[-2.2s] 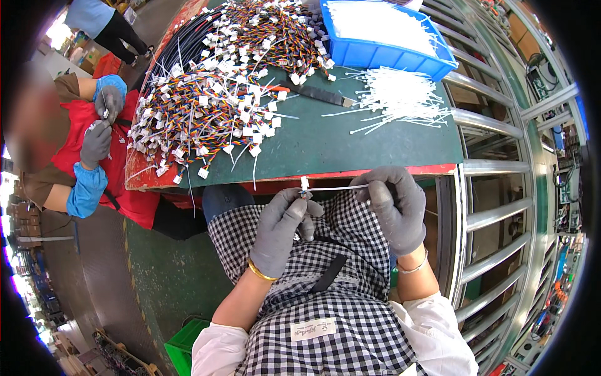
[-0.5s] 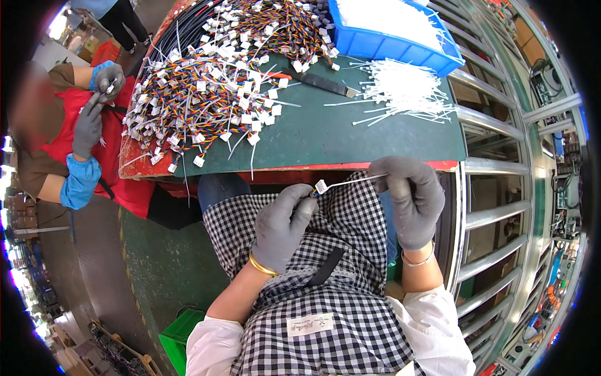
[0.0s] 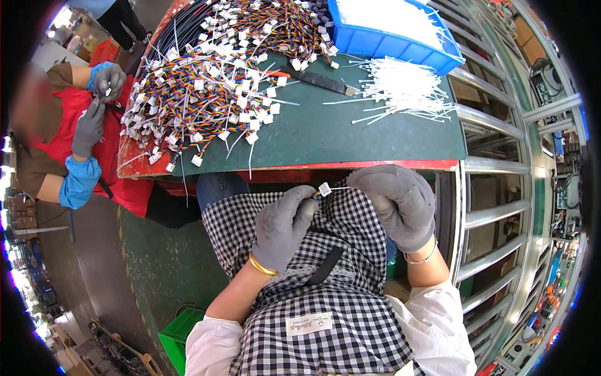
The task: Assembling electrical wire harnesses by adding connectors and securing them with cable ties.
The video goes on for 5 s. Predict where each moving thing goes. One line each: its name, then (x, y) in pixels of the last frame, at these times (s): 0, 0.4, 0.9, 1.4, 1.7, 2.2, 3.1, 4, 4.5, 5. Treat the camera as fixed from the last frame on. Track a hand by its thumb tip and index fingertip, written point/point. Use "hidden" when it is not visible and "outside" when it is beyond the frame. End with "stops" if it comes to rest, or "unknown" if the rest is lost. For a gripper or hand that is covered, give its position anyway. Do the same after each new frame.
twisted multicolor wire harness with white connectors: (318, 195) (321, 197) (326, 205) (324, 207) (325, 206) (325, 203) (306, 207) (318, 192) stops
white cable tie: (346, 188) (350, 183) (336, 168) (334, 169) (334, 170) (334, 172) (307, 172) (315, 189) (320, 199) (318, 214)
left hand: (314, 203)/(310, 191) (319, 206)/(315, 192) (319, 205)/(325, 199) (316, 204)/(325, 196) (320, 205)/(327, 194) (323, 203)/(329, 189) (312, 191)/(321, 173) (312, 197)/(319, 182) (315, 200)/(322, 190) (314, 205)/(319, 195)
right hand: (367, 194)/(365, 183) (359, 186)/(353, 168) (335, 171)/(332, 164) (332, 170)/(333, 171) (331, 177)/(334, 176) (329, 186)/(330, 181) (337, 203)/(330, 184) (322, 233)/(322, 224) (326, 208)/(325, 183) (324, 207)/(323, 182)

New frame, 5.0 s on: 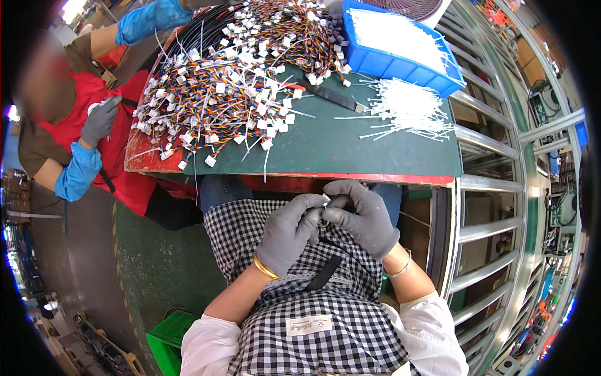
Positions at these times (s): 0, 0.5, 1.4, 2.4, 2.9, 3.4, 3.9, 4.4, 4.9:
white cable tie: (322, 220) (323, 216) (320, 188) (339, 205) (350, 215) hidden hidden hidden hidden
twisted multicolor wire harness with white connectors: hidden hidden hidden hidden hidden hidden hidden (287, 35) (371, 136)
left hand: (319, 211)/(324, 203) (321, 209)/(323, 199) (319, 200)/(319, 187) (321, 198)/(326, 185) (318, 220)/(319, 204) (201, 79)/(197, 54) (292, 65)/(291, 57) (299, 9)/(294, 5) (349, 141)/(347, 134)
right hand: (329, 214)/(328, 191) (329, 207)/(330, 187) (327, 200)/(330, 194) (330, 189)/(330, 185) (372, 202)/(367, 207) (379, 179)/(373, 177) (382, 160)/(379, 158) (380, 164)/(377, 161) (391, 143)/(374, 129)

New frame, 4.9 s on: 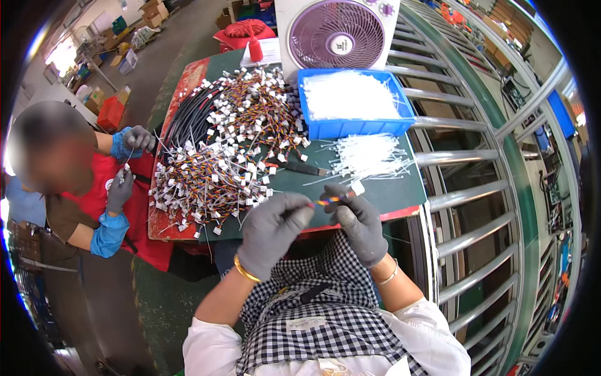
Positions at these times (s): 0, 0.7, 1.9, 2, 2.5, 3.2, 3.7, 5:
twisted multicolor wire harness with white connectors: (325, 202) (319, 239) (304, 242) (303, 246) (300, 241) (296, 245) (296, 243) (303, 248)
white cable tie: hidden hidden hidden hidden (339, 247) (323, 222) (321, 224) (326, 215)
left hand: (308, 211)/(307, 204) (315, 231)/(322, 228) (296, 245)/(309, 257) (296, 251)/(307, 263) (298, 247)/(295, 236) (295, 237)/(305, 233) (297, 240)/(306, 234) (309, 248)/(311, 239)
right hand: (340, 204)/(330, 194) (336, 234)/(329, 232) (321, 232)/(315, 216) (314, 245)/(309, 229) (315, 229)/(309, 233) (352, 217)/(352, 208) (346, 221)/(343, 213) (311, 234)/(320, 196)

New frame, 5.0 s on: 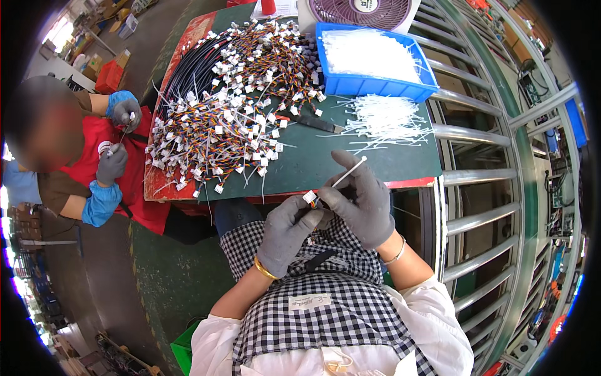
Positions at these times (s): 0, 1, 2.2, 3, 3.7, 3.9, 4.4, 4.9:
twisted multicolor wire harness with white connectors: (313, 211) (321, 226) (318, 223) (314, 216) (316, 225) (319, 226) (322, 190) (301, 191)
white cable tie: (344, 176) (344, 186) (357, 183) (345, 183) (332, 181) (329, 184) (306, 173) (307, 176)
left hand: (321, 211)/(322, 201) (313, 201)/(326, 197) (319, 214)/(326, 194) (317, 213)/(320, 194) (314, 206)/(314, 193) (315, 203)/(314, 190) (301, 186)/(311, 181) (304, 191)/(308, 183)
right hand: (326, 195)/(338, 154) (327, 198)/(329, 196) (336, 186)/(338, 184) (329, 194)/(331, 190) (325, 190)/(328, 185) (321, 196)/(322, 198) (318, 213)/(315, 198) (317, 211)/(319, 202)

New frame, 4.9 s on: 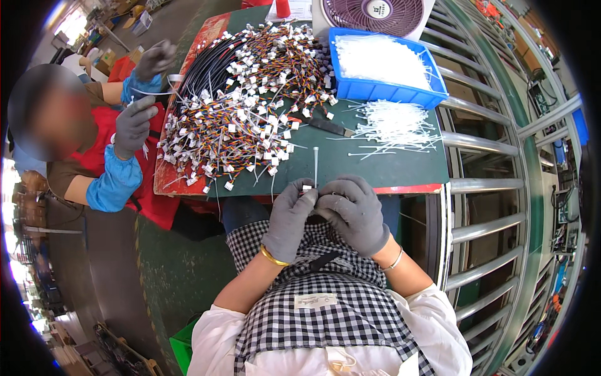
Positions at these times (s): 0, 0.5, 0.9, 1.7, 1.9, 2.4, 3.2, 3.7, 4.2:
twisted multicolor wire harness with white connectors: (309, 192) (324, 219) (316, 228) (314, 233) (309, 237) (307, 216) (281, 181) hidden hidden
white cable tie: (316, 177) (314, 195) (318, 205) (326, 214) (328, 209) (319, 209) (304, 207) hidden hidden
left hand: (312, 191)/(317, 184) (311, 200)/(316, 190) (310, 205)/(317, 197) (323, 206)/(325, 202) (324, 208)/(327, 207) (326, 220)/(325, 212) (295, 191)/(294, 173) (280, 86)/(287, 71) (293, 53)/(299, 48)
right hand: (324, 212)/(326, 202) (332, 207)/(333, 200) (330, 206)/(323, 181) (337, 207)/(334, 206) (340, 203)/(337, 201) (345, 206)/(339, 211) (328, 212)/(324, 212) (356, 170)/(358, 168) (351, 174)/(354, 170)

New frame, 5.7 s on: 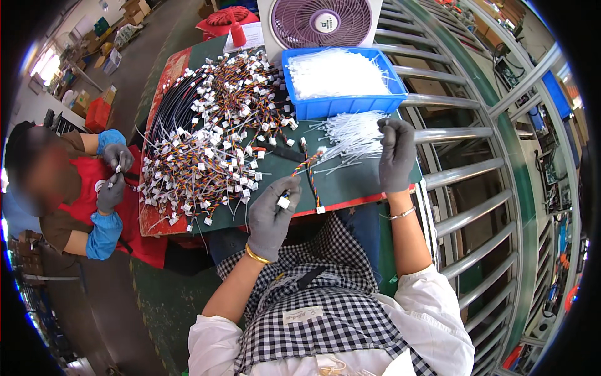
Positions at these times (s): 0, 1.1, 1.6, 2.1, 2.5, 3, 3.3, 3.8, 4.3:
twisted multicolor wire harness with white connectors: (299, 172) (317, 237) (277, 229) (299, 233) (303, 229) (307, 232) (308, 229) (292, 235) (299, 225)
white cable tie: hidden (332, 216) (328, 211) (324, 206) (324, 216) (324, 228) (323, 226) (321, 224) (318, 206)
left hand: (298, 195)/(297, 180) (316, 226)/(327, 219) (268, 206)/(289, 208) (296, 228)/(310, 241) (307, 229)/(305, 219) (304, 232)/(312, 237) (304, 234)/(302, 222) (292, 225)/(300, 219) (299, 227)/(307, 228)
right hand: (387, 128)/(387, 123) (324, 226)/(304, 219) (318, 234)/(313, 225) (316, 214)/(314, 212) (317, 216)/(314, 220) (320, 237)/(316, 214) (316, 226)/(316, 226) (338, 187)/(312, 198) (346, 186)/(342, 169)

